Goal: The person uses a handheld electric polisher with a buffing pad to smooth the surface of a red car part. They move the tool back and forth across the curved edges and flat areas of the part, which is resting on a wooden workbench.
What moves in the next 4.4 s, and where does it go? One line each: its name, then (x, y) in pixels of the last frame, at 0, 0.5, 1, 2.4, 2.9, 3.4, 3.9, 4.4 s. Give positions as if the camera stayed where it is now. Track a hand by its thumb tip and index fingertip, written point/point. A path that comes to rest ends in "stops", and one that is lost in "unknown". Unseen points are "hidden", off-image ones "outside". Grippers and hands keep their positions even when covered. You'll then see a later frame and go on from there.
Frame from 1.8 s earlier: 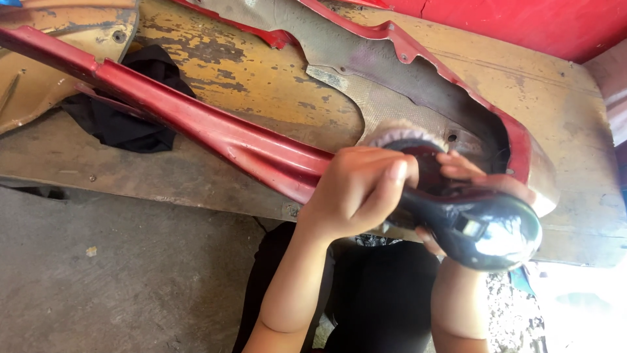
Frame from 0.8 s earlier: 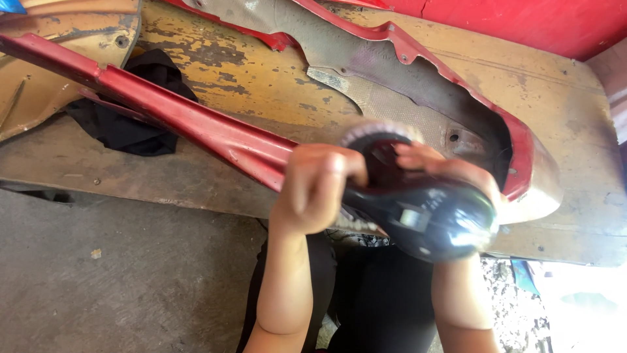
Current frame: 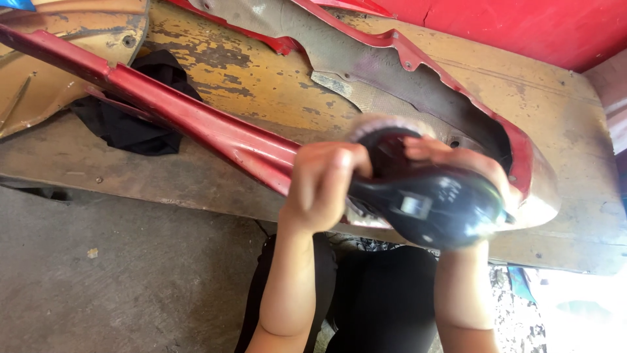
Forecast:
black electric polisher with wool buffing pad: (415, 183) (390, 186) (380, 188) (332, 197) (332, 190) (341, 189) (329, 183) (323, 178)
left hand: (344, 152)/(356, 175) (312, 156)/(337, 181) (304, 161)/(328, 186) (254, 179)/(279, 198) (243, 174)/(275, 194) (254, 169)/(285, 191) (238, 169)/(277, 190) (229, 162)/(271, 186)
right hand: (450, 178)/(447, 157) (415, 181)/(414, 153) (401, 183)/(404, 158) (369, 199)/(366, 177) (379, 194)/(361, 171) (383, 194)/(370, 167) (365, 187)/(359, 163) (361, 177)/(352, 156)

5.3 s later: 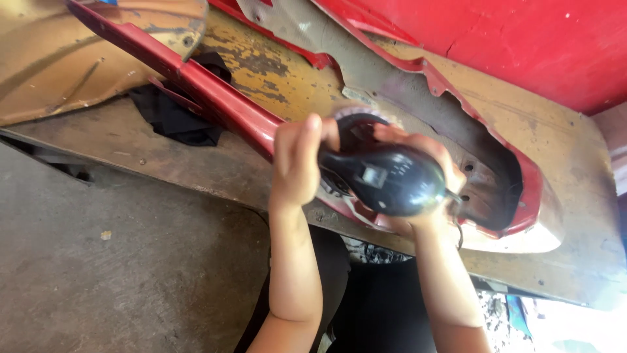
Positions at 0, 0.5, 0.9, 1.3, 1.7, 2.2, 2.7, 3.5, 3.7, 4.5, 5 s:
black electric polisher with wool buffing pad: (375, 165) (367, 163) (370, 169) (351, 164) (339, 158) (345, 154) (350, 145) (319, 150) (338, 151) (321, 130) (332, 133)
left hand: (313, 118)/(332, 154) (295, 129)/(318, 155) (294, 133)/(320, 163) (261, 139)/(296, 166) (247, 143)/(284, 169) (259, 139)/(289, 161) (288, 95)/(302, 134) (221, 127)/(268, 152) (256, 127)/(289, 149) (225, 118)/(270, 133) (261, 95)/(289, 127)
right hand: (356, 182)/(398, 144) (382, 155)/(392, 138) (361, 181)/(391, 142) (364, 158)/(371, 141) (379, 157)/(368, 143) (382, 144)/(372, 133) (339, 150)/(374, 122) (335, 145)/(347, 123) (355, 146)/(372, 132) (328, 127)/(348, 100) (312, 155)/(360, 102)

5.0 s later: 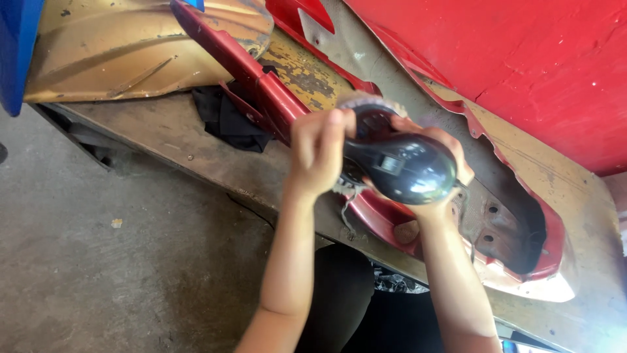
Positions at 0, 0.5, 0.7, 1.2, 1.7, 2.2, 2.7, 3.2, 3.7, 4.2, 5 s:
black electric polisher with wool buffing pad: (387, 154) (386, 153) (374, 135) (371, 131) (376, 126) (374, 123) (360, 122) (354, 117) (330, 110) (282, 89) (269, 118)
left hand: (337, 113)/(348, 145) (333, 110)/(340, 136) (313, 89)/(325, 117) (308, 85)/(324, 116) (315, 72)/(325, 106) (314, 63)/(334, 99) (294, 63)/(311, 103) (286, 63)/(305, 101) (247, 58)/(273, 99) (167, 42)/(221, 57) (155, 121)/(212, 132)
right hand: (363, 171)/(415, 132) (360, 170)/(407, 127) (361, 146)/(402, 108) (350, 152)/(397, 102) (354, 150)/(398, 97) (353, 146)/(396, 96) (342, 148)/(384, 95) (337, 141)/(381, 86) (323, 140)/(361, 77) (279, 114)/(314, 36) (268, 145)/(266, 90)

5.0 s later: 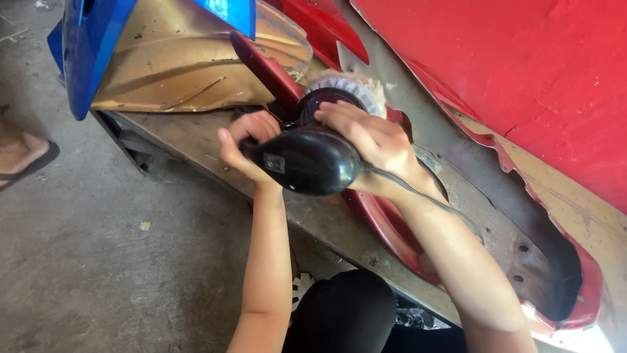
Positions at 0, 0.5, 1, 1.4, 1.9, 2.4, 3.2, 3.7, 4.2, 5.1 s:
black electric polisher with wool buffing pad: (317, 137) (277, 126) (267, 132) (284, 151) (293, 170) (291, 181) (341, 207) (359, 233) (372, 251) (372, 231)
left hand: (217, 130)/(261, 145) (189, 143)/(216, 153) (185, 158)/(213, 164) (195, 173)/(232, 178) (210, 193)/(244, 197) (197, 214)/(226, 216) (258, 228)/(270, 240) (277, 257)/(284, 266) (279, 269)/(297, 278) (269, 228)/(292, 244)
right hand: (314, 161)/(323, 112) (273, 139)/(259, 119) (255, 147)/(240, 130) (280, 165)/(263, 145) (289, 186)/(274, 167) (281, 194)/(269, 173) (345, 222)/(340, 203) (370, 252)/(363, 230) (390, 271)/(384, 248) (398, 286)/(396, 232)

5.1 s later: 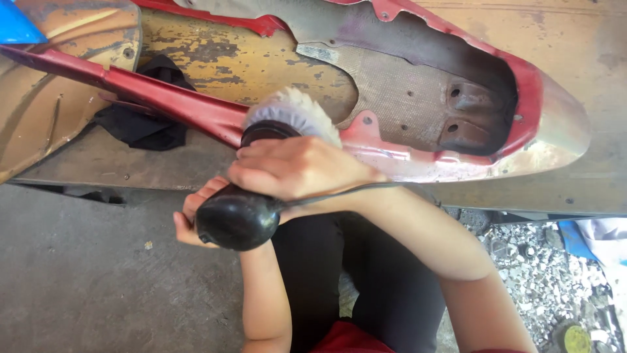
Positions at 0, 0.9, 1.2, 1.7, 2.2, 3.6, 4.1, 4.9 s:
black electric polisher with wool buffing pad: (263, 172) (300, 179) (289, 154) (338, 156) (387, 167) (425, 160) (435, 149) (453, 172)
left hand: (179, 217)/(213, 218) (196, 196)/(243, 202) (182, 157)/(231, 167) (239, 153)/(280, 165) (318, 154)/(328, 171) (374, 140)/(364, 163) (390, 128)/(376, 154) (419, 139)/(399, 161)
right hand: (270, 223)/(239, 174) (309, 202)/(297, 160) (297, 189)/(298, 127) (345, 175)/(358, 131) (395, 166)/(408, 149) (426, 170)/(447, 146) (437, 162)/(460, 134) (482, 167)/(463, 154)

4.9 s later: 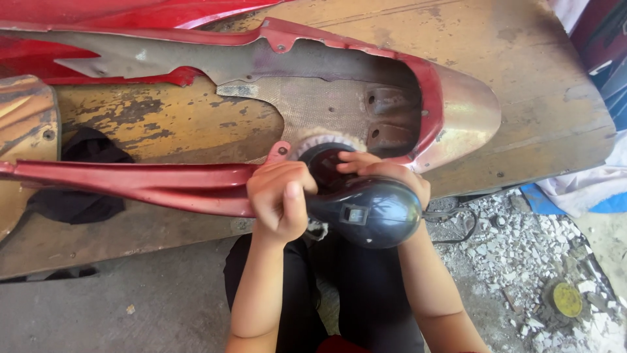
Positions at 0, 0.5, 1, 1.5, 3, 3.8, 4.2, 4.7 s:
black electric polisher with wool buffing pad: (353, 192) (345, 190) (335, 189) (321, 181) (369, 168) (384, 171) (403, 163) (433, 167)
left hand: (298, 176)/(301, 193) (296, 170)/(296, 188) (286, 171)/(287, 187) (260, 163)/(271, 184) (318, 143)/(321, 166) (337, 144)/(336, 168) (358, 137)/(357, 159) (399, 141)/(389, 157)
right hand: (383, 178)/(367, 169) (337, 206)/(362, 164) (324, 217)/(354, 161) (340, 174)/(344, 153) (367, 188)/(390, 145) (384, 173)/(403, 146) (397, 184)/(426, 140) (413, 193)/(461, 145)

